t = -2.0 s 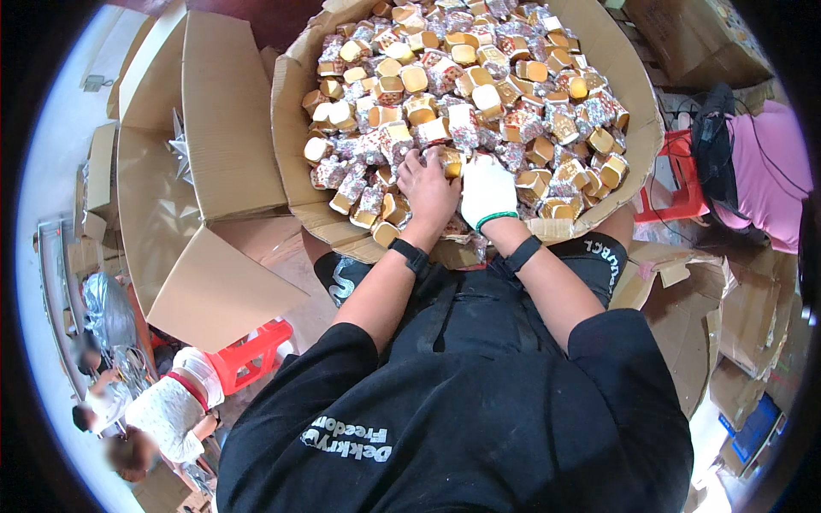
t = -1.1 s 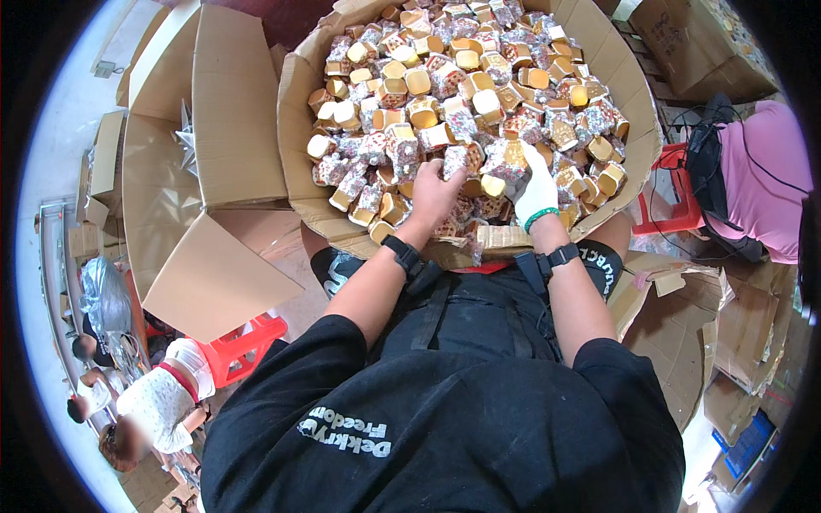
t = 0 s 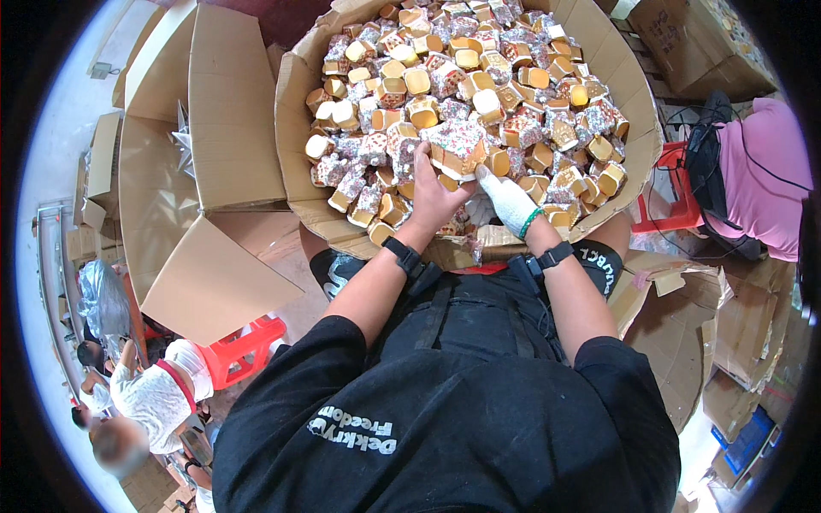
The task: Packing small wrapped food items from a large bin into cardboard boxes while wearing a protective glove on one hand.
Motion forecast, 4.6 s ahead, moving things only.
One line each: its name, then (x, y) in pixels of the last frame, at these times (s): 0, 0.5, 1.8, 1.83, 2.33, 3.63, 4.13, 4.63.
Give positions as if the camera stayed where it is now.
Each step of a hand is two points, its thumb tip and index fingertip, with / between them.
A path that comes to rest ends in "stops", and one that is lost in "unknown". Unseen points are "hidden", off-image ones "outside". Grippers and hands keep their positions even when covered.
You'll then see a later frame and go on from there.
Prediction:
bunch of wrapped gingerbread-house pieces: (458, 147) (461, 151) (496, 187) (495, 186) (491, 179) (477, 188) (482, 188) (484, 188)
left hand: (476, 183)/(432, 140) (473, 180)/(435, 144) (493, 218)/(488, 157) (494, 218)/(487, 156) (481, 172)/(472, 161) (450, 161)/(469, 170) (456, 160)/(465, 174) (453, 160)/(469, 179)
right hand: (479, 167)/(469, 196) (478, 177)/(469, 192) (510, 154)/(504, 157) (510, 154)/(502, 158) (515, 150)/(510, 158) (493, 157)/(497, 172) (496, 159)/(498, 165) (496, 160)/(495, 160)

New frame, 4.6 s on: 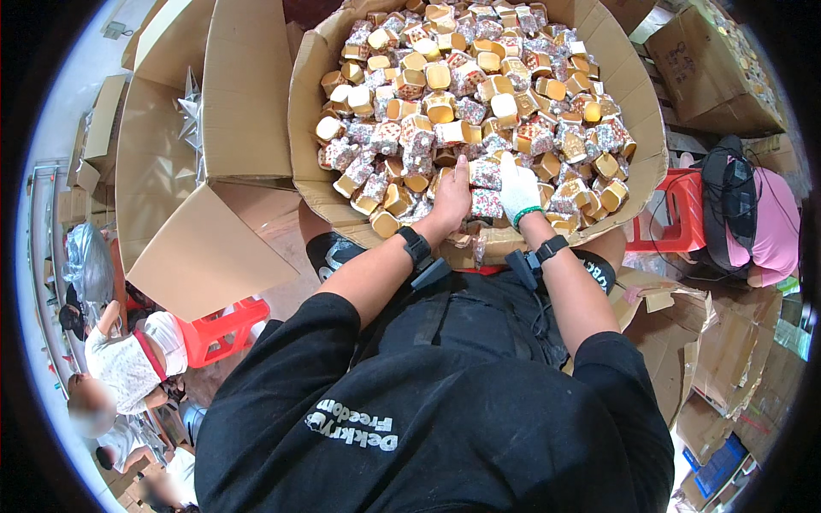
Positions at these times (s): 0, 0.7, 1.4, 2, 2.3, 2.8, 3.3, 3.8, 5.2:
bunch of wrapped gingerbread-house pieces: (486, 189) (461, 179) (501, 187) (667, 344) hidden hidden hidden hidden hidden
bunch of wrapped gingerbread-house pieces: hidden hidden hidden hidden hidden hidden hidden (433, 130) (471, 154)
left hand: (459, 158)/(472, 178) (446, 156)/(475, 154) (476, 166)/(500, 184) (509, 220)/(501, 218) (452, 162)/(438, 138) (438, 164)/(443, 126) (434, 150)/(441, 117) (447, 173)/(427, 122) (479, 188)/(468, 145)
right hand: (501, 162)/(500, 162) (499, 167)/(514, 149) (493, 215)/(527, 160) (678, 334)/(673, 346) (672, 291)/(675, 294) (541, 145)/(544, 133) (510, 169)/(516, 162) (512, 170)/(518, 160) (502, 166)/(502, 149)

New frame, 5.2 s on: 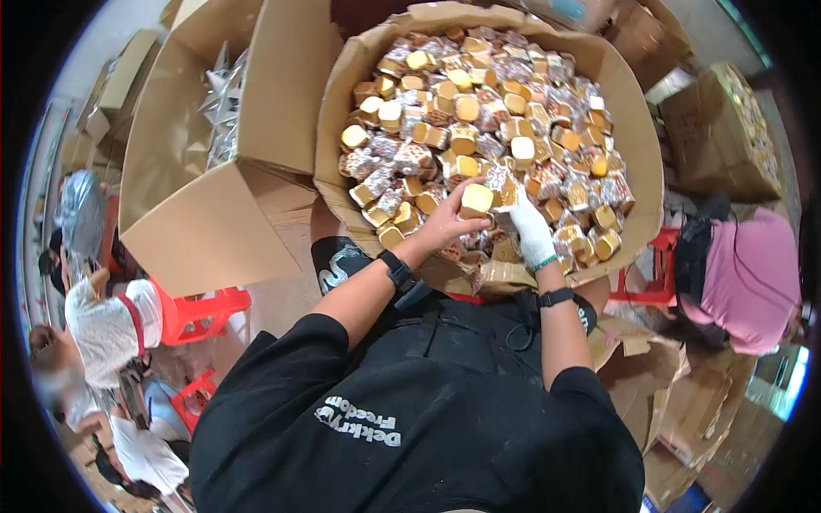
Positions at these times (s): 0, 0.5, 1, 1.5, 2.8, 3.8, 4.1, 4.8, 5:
bunch of wrapped gingerbread-house pieces: (488, 194) (488, 220) (488, 210) (491, 205) (515, 222) stops
left hand: (491, 226)/(488, 185) (486, 238)/(481, 192) (483, 233)/(478, 181) (496, 237)/(466, 171) (499, 255)/(508, 189) (492, 251)/(503, 204) (495, 254)/(505, 203) (495, 253)/(503, 200) (494, 255)/(502, 196)
right hand: (513, 209)/(514, 194) (527, 201)/(508, 200) (506, 211)/(493, 210) (493, 229)/(495, 207) (531, 199)/(529, 190) (517, 200)/(512, 199) stops

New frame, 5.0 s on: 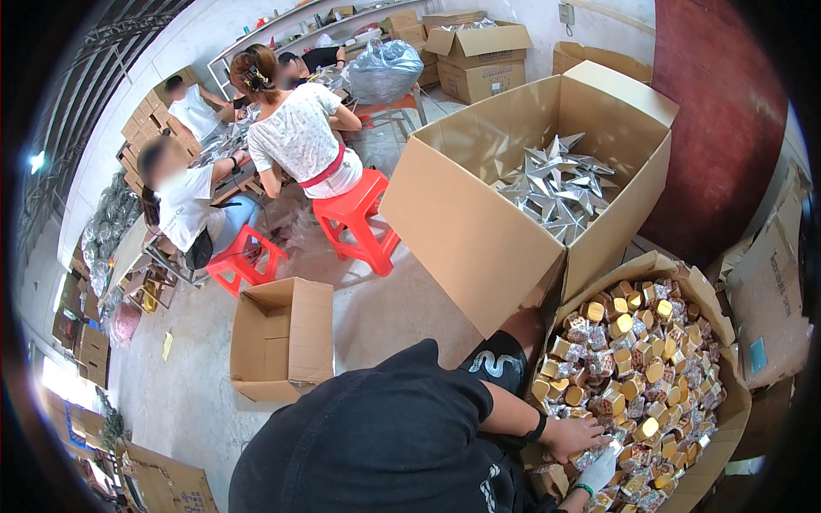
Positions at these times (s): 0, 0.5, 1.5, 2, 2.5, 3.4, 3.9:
left hand: (562, 460)/(611, 435) (565, 460)/(617, 424) (571, 452)/(614, 430) (567, 455)/(611, 431) (563, 466)/(607, 438) (564, 478)/(601, 450) (564, 477)/(602, 447)

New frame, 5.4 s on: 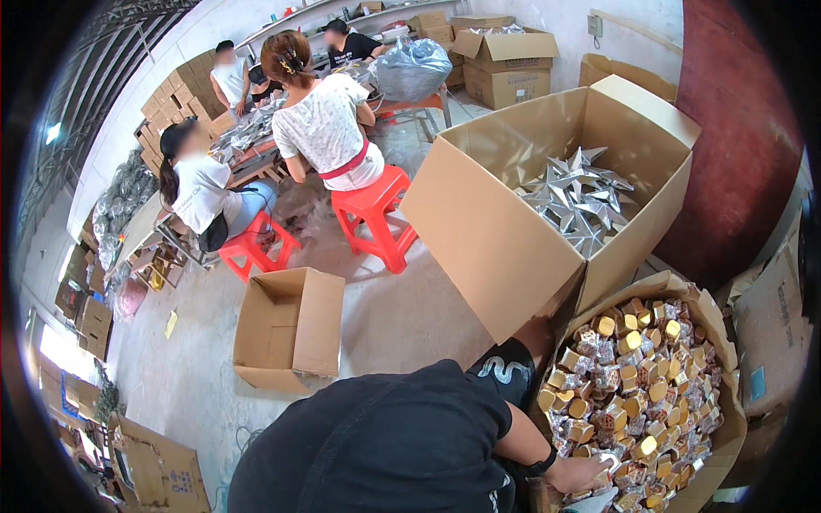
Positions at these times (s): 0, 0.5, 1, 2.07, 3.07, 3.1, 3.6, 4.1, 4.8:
bunch of wrapped gingerbread-house pieces: (590, 489) (595, 496) (594, 476) (599, 461) (606, 466) (608, 466) (618, 477) (608, 466) (606, 466)
left hand: (599, 485)/(610, 463) (592, 501)/(614, 480) (606, 451)/(606, 437) (606, 441)/(604, 432) (604, 447)/(596, 461) (604, 446)/(593, 460) (597, 451)/(587, 460) stops
right hand: (599, 477)/(596, 469) (597, 484)/(597, 478) (608, 474)/(601, 465) (602, 476)/(606, 475) (595, 465)/(631, 465) (597, 465)/(633, 467) (611, 466)/(638, 476) (603, 465)/(635, 472) (603, 465)/(631, 469)

